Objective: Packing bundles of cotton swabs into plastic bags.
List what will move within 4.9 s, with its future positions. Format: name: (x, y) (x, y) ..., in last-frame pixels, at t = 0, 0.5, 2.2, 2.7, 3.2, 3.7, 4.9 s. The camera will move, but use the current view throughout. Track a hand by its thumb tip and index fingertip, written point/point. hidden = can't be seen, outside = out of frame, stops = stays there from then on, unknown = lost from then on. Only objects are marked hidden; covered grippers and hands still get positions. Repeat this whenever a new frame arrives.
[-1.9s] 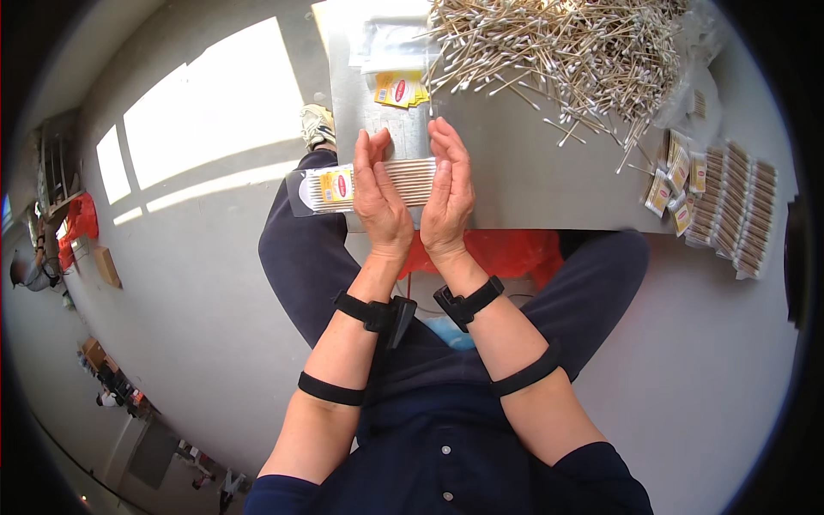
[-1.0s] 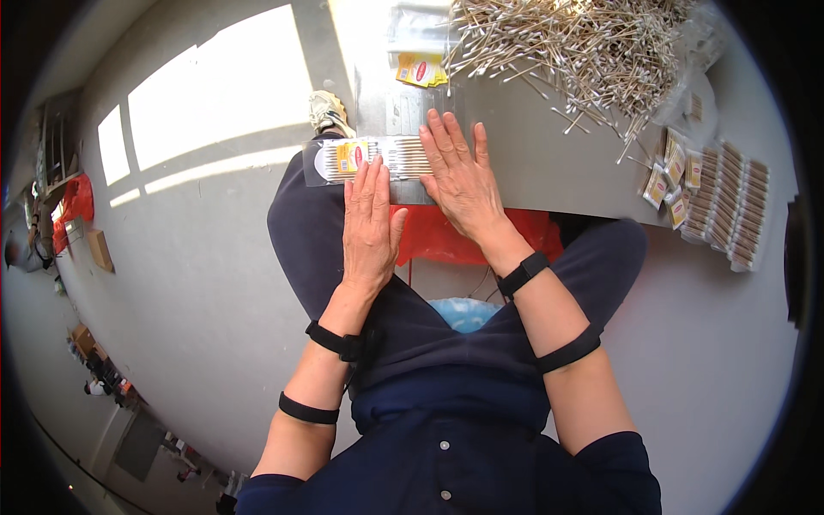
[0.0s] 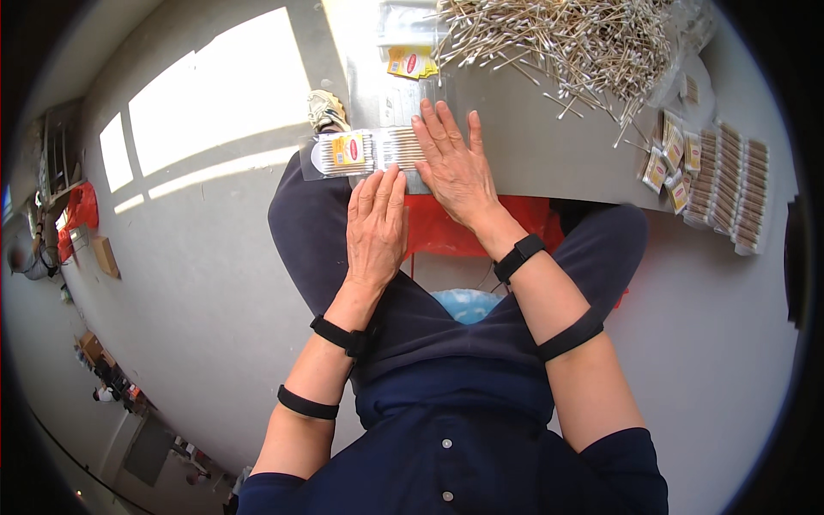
left hand: (402, 206)/(401, 174) (398, 201)/(400, 166) (369, 186)/(339, 141) (388, 191)/(357, 134) (391, 190)/(361, 132) (402, 179)/(393, 129) (400, 178)/(387, 127)
right hand: (416, 164)/(414, 120) (417, 166)/(414, 120) (415, 167)/(413, 121) (408, 168)/(405, 122) (404, 167)/(401, 123) (407, 166)/(402, 120) (446, 155)/(450, 113)

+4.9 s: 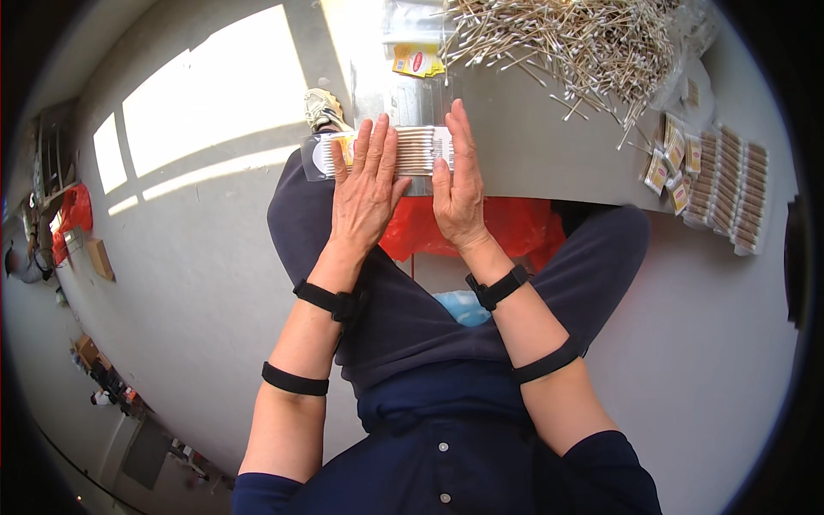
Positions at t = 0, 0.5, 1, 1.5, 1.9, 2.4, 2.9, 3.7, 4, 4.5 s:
large bundle of cotton swabs: (411, 151) (410, 151) (404, 149) (400, 151) (398, 151) (414, 147) (425, 146) (432, 146) (431, 146) (423, 146)
left hand: (404, 178)/(391, 126) (410, 178)/(396, 120) (393, 187)/(360, 129) (393, 193)/(362, 142) (387, 201)/(362, 152) (417, 165)/(397, 120) (416, 158)/(392, 116) (410, 163)/(389, 118) (410, 162)/(391, 119) (396, 165)/(380, 124)
right hand: (454, 156)/(458, 113) (434, 157)/(433, 107) (418, 171)/(407, 120) (405, 180)/(395, 129) (405, 172)/(392, 130) (425, 169)/(414, 129) (446, 161)/(437, 120) (464, 175)/(469, 167) (460, 175)/(466, 168) (437, 160)/(444, 159)

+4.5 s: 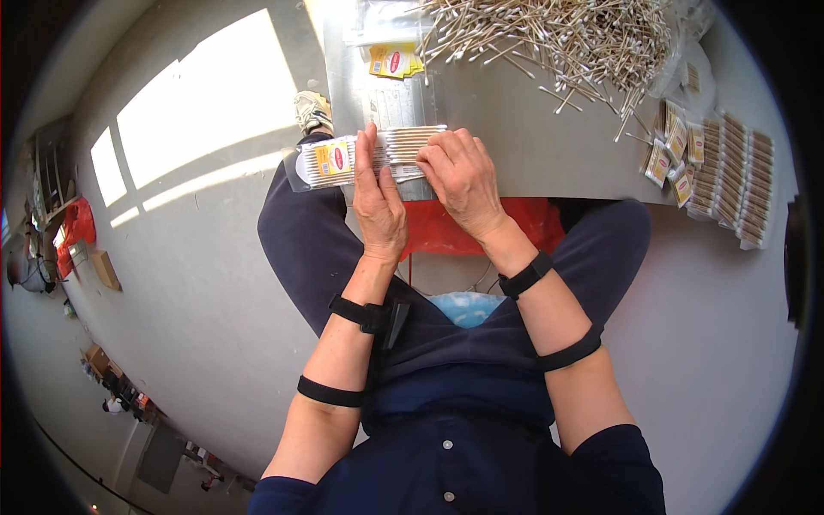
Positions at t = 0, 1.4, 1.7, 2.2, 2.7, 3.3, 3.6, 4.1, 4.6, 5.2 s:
left hand: (381, 170)/(360, 129) (388, 140)/(368, 104) (391, 138)/(373, 100) (386, 145)/(369, 111) (387, 139)/(368, 105) (380, 137)/(365, 103) (348, 148)/(337, 110) (271, 231)/(265, 205) (301, 238)/(291, 210) (365, 201)/(345, 150)
right hand: (422, 162)/(429, 161) (459, 143)/(466, 107) (455, 138)/(451, 103) (461, 138)/(448, 109) (448, 137)/(431, 109) (454, 131)/(434, 108) (476, 142)/(468, 120) (451, 174)/(447, 142) (409, 174)/(405, 121) (405, 172)/(395, 126)

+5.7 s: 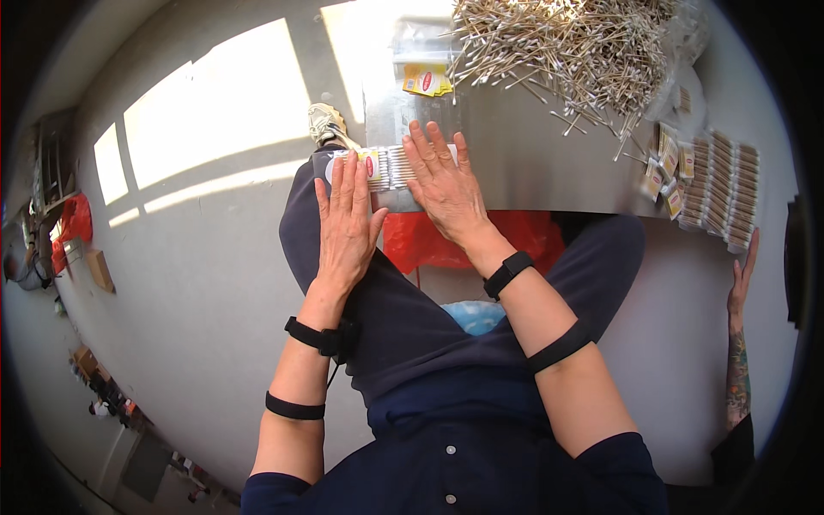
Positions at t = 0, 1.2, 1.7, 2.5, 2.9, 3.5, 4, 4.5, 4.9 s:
large bundle of cotton swabs: hidden (407, 166) (403, 167) (407, 167) (407, 166) (389, 168) (379, 171) (343, 172) (356, 166)
left hand: (380, 210)/(361, 159) (377, 190)/(347, 145) (329, 151)/(338, 170) (326, 154)/(333, 175) (326, 153)/(333, 173) (331, 156)/(336, 175) (327, 155)/(335, 176) (325, 155)/(331, 173) (433, 162)/(426, 153)

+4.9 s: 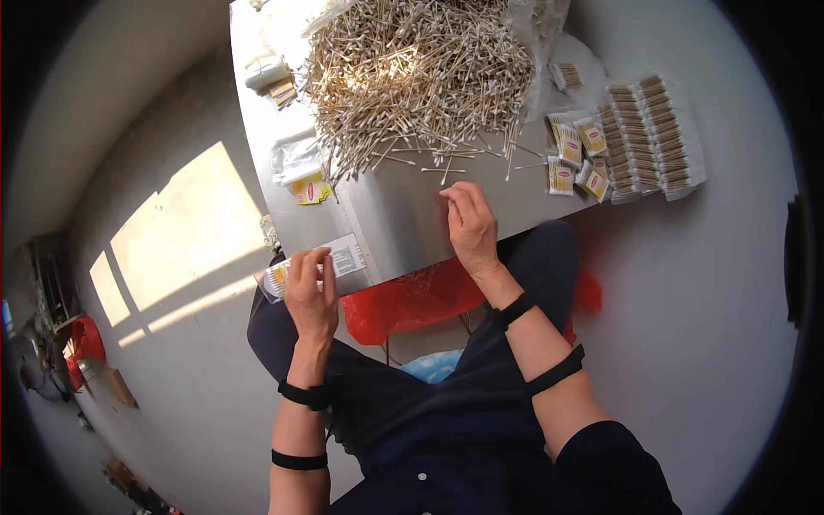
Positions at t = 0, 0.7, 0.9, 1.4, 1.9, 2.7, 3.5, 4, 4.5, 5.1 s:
small bunch of cotton swabs: hidden (397, 226) (397, 225) (401, 247) (404, 244) (397, 239) stops
single wooden cotton swab: hidden hidden hidden hidden hidden (445, 189) (449, 188) (372, 202) stops
single wooden cotton swab: hidden hidden hidden hidden (391, 161) (391, 161) (391, 161) (391, 172) (421, 173) (412, 195)
left hand: (332, 258)/(325, 252) (384, 235)/(386, 225) (383, 237)/(381, 221) (389, 254)/(393, 245) (394, 250)/(394, 242) (392, 250)/(381, 218) (385, 252)/(384, 223) (391, 252)/(392, 231) stops
right hand: (451, 201)/(443, 192) (451, 183)/(455, 176) (449, 193)/(451, 184) (457, 192)/(461, 185) (458, 189)/(461, 185) (435, 209)/(437, 201) (448, 196)/(454, 191) (410, 176)/(411, 164) (433, 182)/(435, 175) (464, 185)/(458, 182)

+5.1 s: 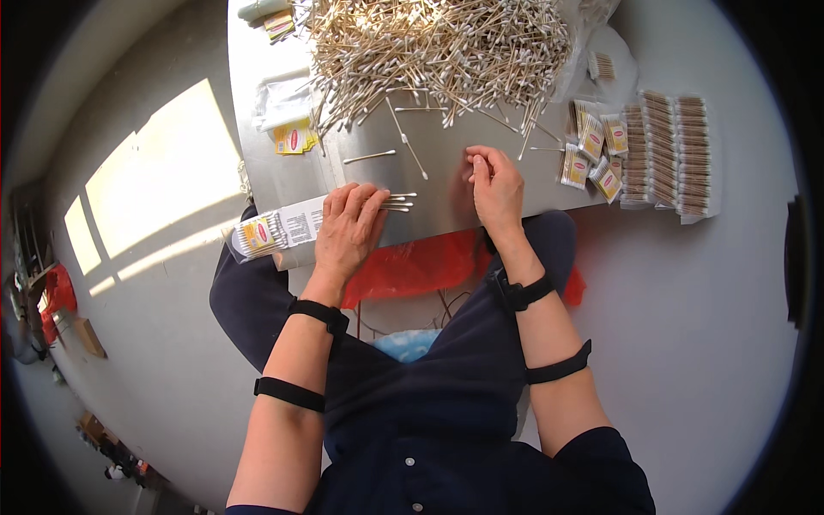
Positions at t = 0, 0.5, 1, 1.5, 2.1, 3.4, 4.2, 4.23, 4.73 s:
single wooden cotton swab: (415, 157) (431, 154) (387, 124) hidden hidden hidden hidden hidden hidden
left hand: (378, 213)/(384, 192) (380, 212)/(386, 191) (382, 212)/(389, 191) (382, 213)/(381, 182) (383, 214)/(383, 187) (383, 212)/(380, 177) stops
right hand: (475, 156)/(468, 152) (440, 168)/(448, 167) (392, 138)/(403, 131) (390, 179)/(391, 172) (425, 116)/(435, 117) (451, 139)/(454, 129) (393, 170)/(398, 167) (399, 157)/(406, 154) (438, 153)/(443, 152)

